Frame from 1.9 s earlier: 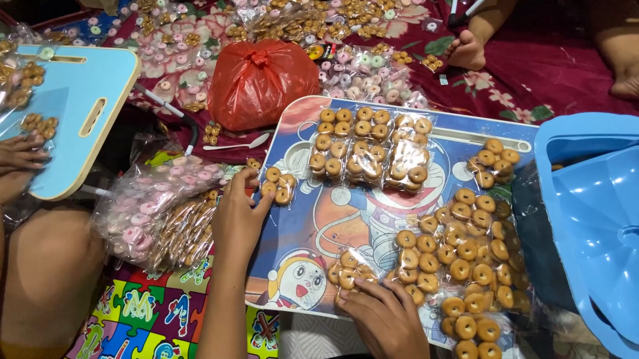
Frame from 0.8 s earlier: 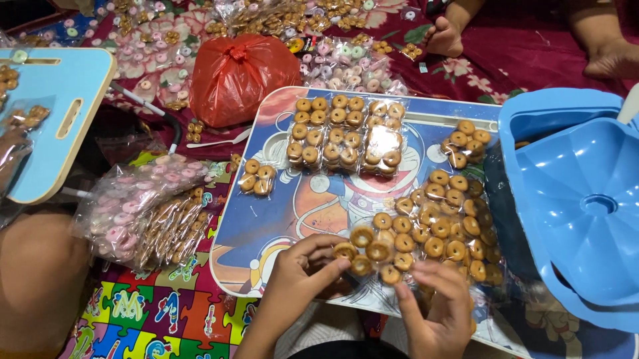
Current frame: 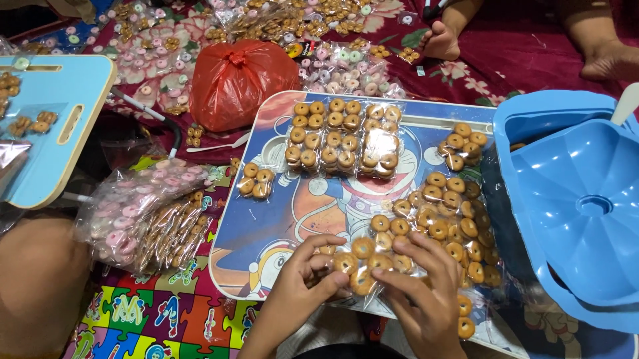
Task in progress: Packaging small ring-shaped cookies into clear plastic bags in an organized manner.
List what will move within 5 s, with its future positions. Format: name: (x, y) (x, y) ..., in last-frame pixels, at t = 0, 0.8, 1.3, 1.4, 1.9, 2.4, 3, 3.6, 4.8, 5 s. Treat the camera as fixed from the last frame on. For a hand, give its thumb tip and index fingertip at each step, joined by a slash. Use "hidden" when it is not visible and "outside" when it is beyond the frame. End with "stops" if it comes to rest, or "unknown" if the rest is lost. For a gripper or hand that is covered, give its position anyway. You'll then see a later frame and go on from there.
clear packet of four ring cookies: (361, 263) (251, 171) (256, 176) (258, 177) (256, 179) (256, 179) hidden hidden hidden hidden
clear packet of four ring cookies: hidden (330, 258) (330, 258) (330, 258) (330, 258) (332, 267) (249, 176) (255, 176) (262, 179) (262, 179)
clear packet of four ring cookies: (390, 232) (390, 232) (390, 232) (390, 232) (390, 232) (390, 232) (390, 232) (390, 232) (357, 160) (340, 159)
clear packet of four ring cookies: hidden (445, 296) (445, 295) (446, 295) (448, 307) (454, 313) stops
left hand: (348, 275)/(345, 246) (238, 172)/(224, 161) (246, 171)/(234, 163) (247, 172)/(234, 163) (310, 236)/(302, 227) (324, 274)/(316, 252) (239, 183)/(221, 165) (248, 179)/(237, 162) (348, 170)/(340, 138) (326, 156)/(319, 144)
right hand: (381, 283)/(379, 269) (426, 288)/(440, 262) (435, 288)/(446, 263) (436, 288)/(447, 263) (451, 288)/(465, 266) (462, 291)/(474, 270) (491, 282)/(496, 273) (489, 275)/(494, 267) (491, 286)/(495, 276) (491, 285)/(494, 276)

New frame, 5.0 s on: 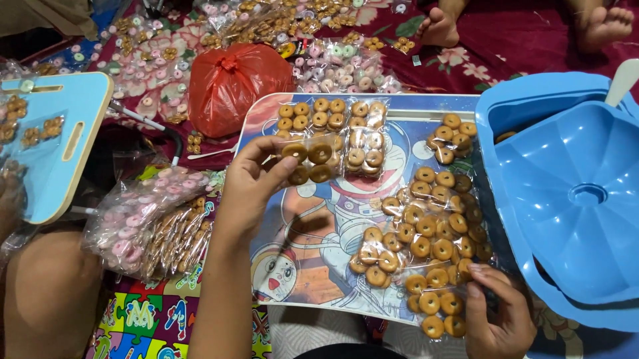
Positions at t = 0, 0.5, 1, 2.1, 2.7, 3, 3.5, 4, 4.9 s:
clear packet of four ring cookies: (308, 163) (222, 164) (233, 181) (231, 183) (231, 183) (232, 185) (236, 185) (241, 180) (243, 173)
left hand: (293, 160)/(287, 148) (208, 156)/(193, 141) (220, 172)/(205, 160) (262, 201)/(200, 168) (240, 177)/(206, 154) (244, 213)/(186, 164) (236, 206)/(197, 165) (242, 201)/(207, 161) (245, 195)/(215, 156)

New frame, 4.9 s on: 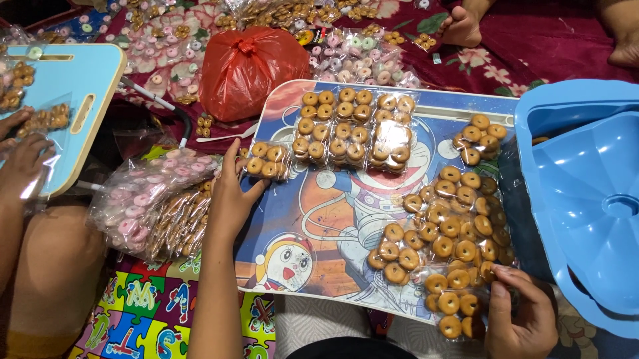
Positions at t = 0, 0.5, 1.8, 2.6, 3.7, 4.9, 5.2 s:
clear packet of four ring cookies: (401, 245) (401, 245) (405, 249) (299, 182) (262, 199) stops
clear packet of four ring cookies: hidden hidden hidden (398, 261) (398, 261) (396, 257) (377, 251)
left hand: (265, 182)/(237, 139) (257, 190)/(220, 147) (396, 240)/(386, 207) (271, 181)/(271, 176) (283, 226)/(269, 200) (387, 256)/(373, 257) (361, 247)/(354, 248)

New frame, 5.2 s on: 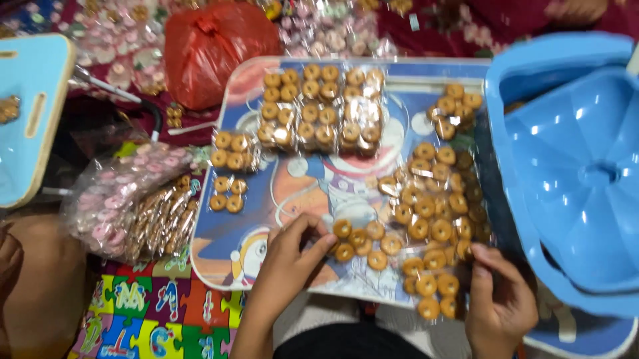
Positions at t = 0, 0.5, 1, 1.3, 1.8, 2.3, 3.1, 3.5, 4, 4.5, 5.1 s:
clear packet of four ring cookies: (351, 240) (215, 203) (224, 195) (227, 195) (228, 195) (231, 195) (231, 195) hidden hidden hidden hidden
clear packet of four ring cookies: (378, 245) (378, 245) (378, 245) (378, 245) (378, 245) (379, 244) (308, 204) (212, 192) (222, 200) (227, 199) (226, 198)
left hand: (333, 238)/(326, 240) (194, 206)/(190, 205) (204, 193)/(200, 197) (210, 190)/(205, 198) (215, 199)/(199, 194) (379, 245)/(363, 236) (304, 209)/(289, 194) (202, 198)/(180, 190) (209, 193)/(203, 195) (212, 193)/(204, 189) (248, 202)/(203, 176)

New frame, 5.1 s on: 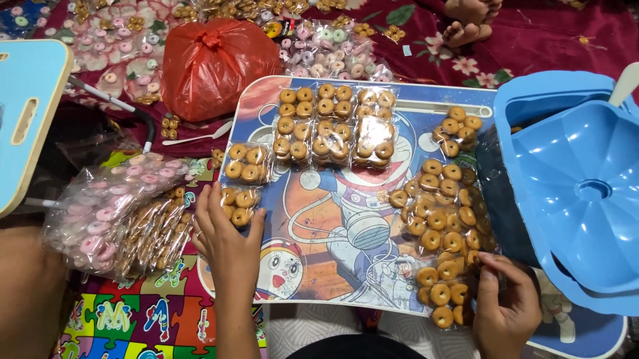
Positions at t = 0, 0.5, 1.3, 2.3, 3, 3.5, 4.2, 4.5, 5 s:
clear packet of four ring cookies: (451, 304) (451, 304) (444, 298) (364, 255) (335, 264) (224, 211) (231, 207) stops
clear packet of four ring cookies: hidden (436, 275) (436, 275) (436, 275) (388, 271) stops
left hand: (261, 211)/(217, 184) (282, 227)/(238, 198) (419, 304)/(405, 290) (342, 252)/(344, 245) (316, 260)/(319, 254) (202, 222)/(198, 222) (223, 239)/(204, 214) (222, 233)/(209, 214) (330, 264)/(328, 237)
right hand: (490, 267)/(489, 260) (488, 302)/(498, 289) (456, 328)/(459, 309) (443, 289)/(449, 279) (419, 288)/(429, 267) (418, 285)/(422, 269) (420, 285)/(422, 271) (420, 287)/(422, 272) (489, 292)/(490, 286)

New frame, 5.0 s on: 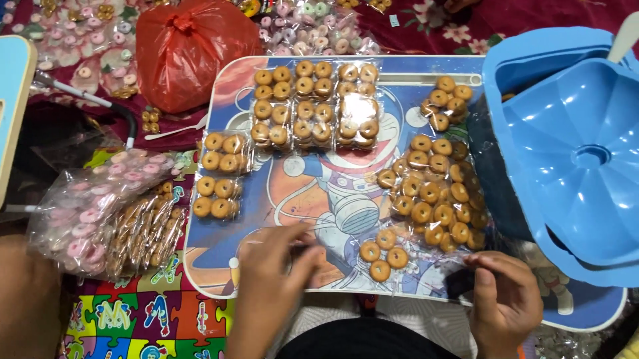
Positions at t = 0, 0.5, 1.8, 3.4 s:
clear packet of four ring cookies: (383, 254) (383, 254) (159, 209) (208, 196)
left hand: (318, 250)/(314, 224) (359, 244)/(352, 249) (152, 217)/(141, 200) (363, 309)/(332, 237)
right hand: (484, 268)/(486, 261) (480, 268)/(479, 259) (479, 258)/(477, 252) (433, 329)/(415, 311)

